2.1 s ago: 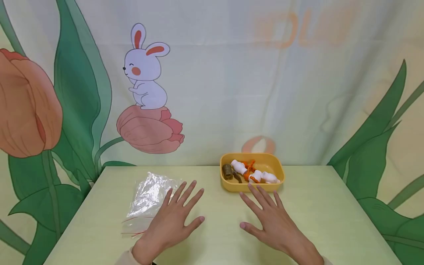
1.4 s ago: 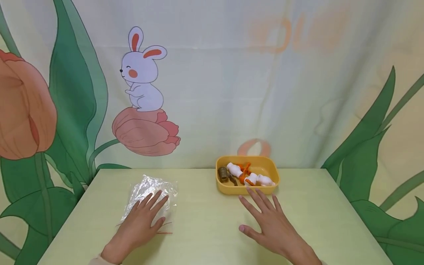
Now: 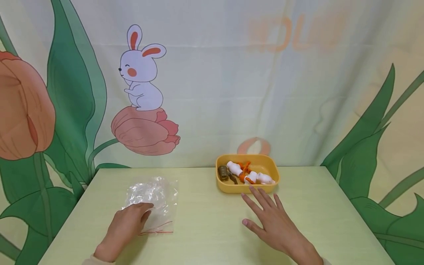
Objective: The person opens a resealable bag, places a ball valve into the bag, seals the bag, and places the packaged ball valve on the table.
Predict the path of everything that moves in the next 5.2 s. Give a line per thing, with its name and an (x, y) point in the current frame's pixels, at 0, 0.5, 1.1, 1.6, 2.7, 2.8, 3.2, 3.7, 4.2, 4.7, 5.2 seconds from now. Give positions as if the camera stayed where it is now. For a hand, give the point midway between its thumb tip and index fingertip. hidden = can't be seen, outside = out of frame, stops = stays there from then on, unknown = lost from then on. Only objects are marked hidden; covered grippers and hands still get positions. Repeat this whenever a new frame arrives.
clear resealable bag with red strip: (146, 200) (149, 195) (162, 186) (186, 182) (211, 179) (216, 179) (219, 178) (224, 180) (224, 181) (224, 185) (224, 191)
left hand: (155, 201) (156, 192) (168, 180) (188, 169) (209, 168) (211, 168) (215, 171) (221, 175) (219, 179) (218, 183) (211, 181)
right hand: (234, 199) (234, 193) (232, 184) (225, 179) (216, 182) (216, 182) (217, 183) (221, 183) (224, 183) stops

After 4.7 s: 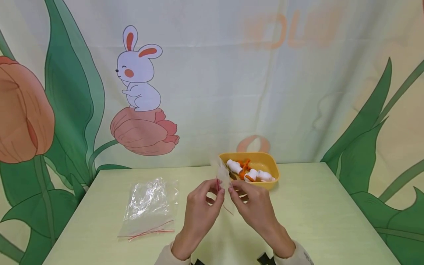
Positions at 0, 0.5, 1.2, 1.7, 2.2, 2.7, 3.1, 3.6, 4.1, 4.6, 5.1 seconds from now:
clear resealable bag with red strip: (222, 183) (223, 189) (220, 186) (220, 185) (215, 188) (211, 191) stops
left hand: (217, 181) (210, 180) (203, 181) (200, 182) stops
right hand: (222, 182) (225, 182) (231, 179) (232, 179) (229, 183) (240, 174) (242, 169) (239, 161) (239, 159) (237, 168) (237, 172)

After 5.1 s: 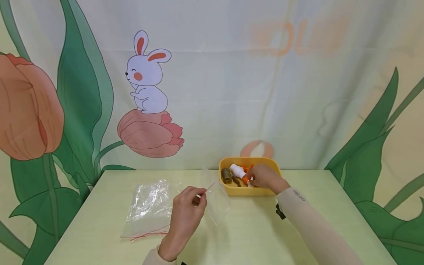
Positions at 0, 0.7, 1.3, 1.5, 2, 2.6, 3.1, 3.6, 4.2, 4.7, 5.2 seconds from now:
white ball valve with orange handle: hidden hidden (264, 177) (264, 176) (262, 169) (255, 164) (246, 170) (231, 181) (222, 189) stops
left hand: (202, 187) (200, 187) (198, 187) (198, 187) (199, 186) (200, 184) (201, 181) (204, 178) (205, 177) stops
right hand: (240, 177) (249, 171) (250, 169) (253, 167) (255, 161) (253, 166) (250, 178) (242, 190) (233, 197) (231, 197) (228, 194)

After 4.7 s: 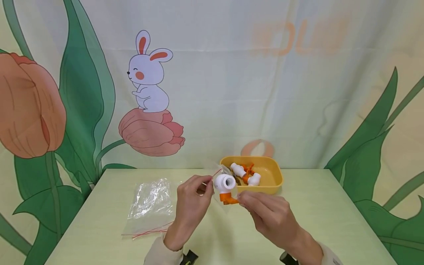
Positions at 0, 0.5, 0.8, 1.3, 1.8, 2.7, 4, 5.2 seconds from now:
clear resealable bag with red strip: (219, 187) (221, 188) (225, 189) (227, 189) (229, 190) (224, 202) (214, 197) (220, 202)
white ball valve with orange handle: (225, 188) (226, 186) (227, 187) (227, 187) (229, 190) (224, 212) (210, 207) (222, 213)
left hand: (209, 176) (209, 178) (212, 178) (217, 181) (221, 182) (213, 179) (202, 169) (203, 172)
right hand: (233, 195) (230, 192) (228, 191) (226, 186) (222, 185) (220, 187) (223, 192) (224, 183)

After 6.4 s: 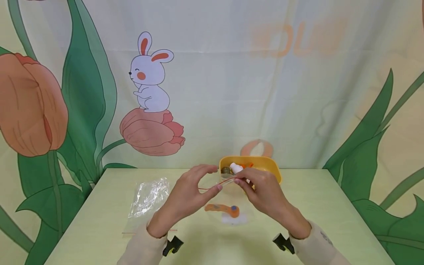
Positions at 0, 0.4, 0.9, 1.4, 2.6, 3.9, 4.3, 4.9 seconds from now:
left hand: (215, 173) (221, 176) (224, 178) (225, 178) (220, 177) (217, 178) (215, 178) (212, 178)
right hand: (227, 177) (228, 177) (227, 178) (227, 178) (231, 175) (233, 174) stops

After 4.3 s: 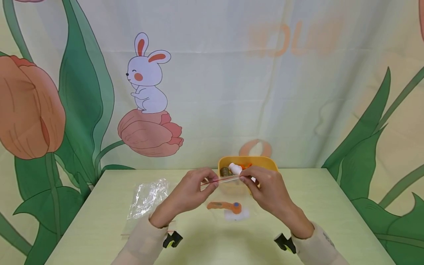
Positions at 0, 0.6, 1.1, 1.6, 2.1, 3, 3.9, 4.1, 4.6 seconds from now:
left hand: (213, 179) (210, 179) (211, 179) (209, 179) (206, 179) (201, 180) (199, 180) (198, 178) (196, 182)
right hand: (233, 175) (234, 174) (235, 173) (237, 173) (238, 172) (240, 170) (241, 170) (242, 170) (243, 180)

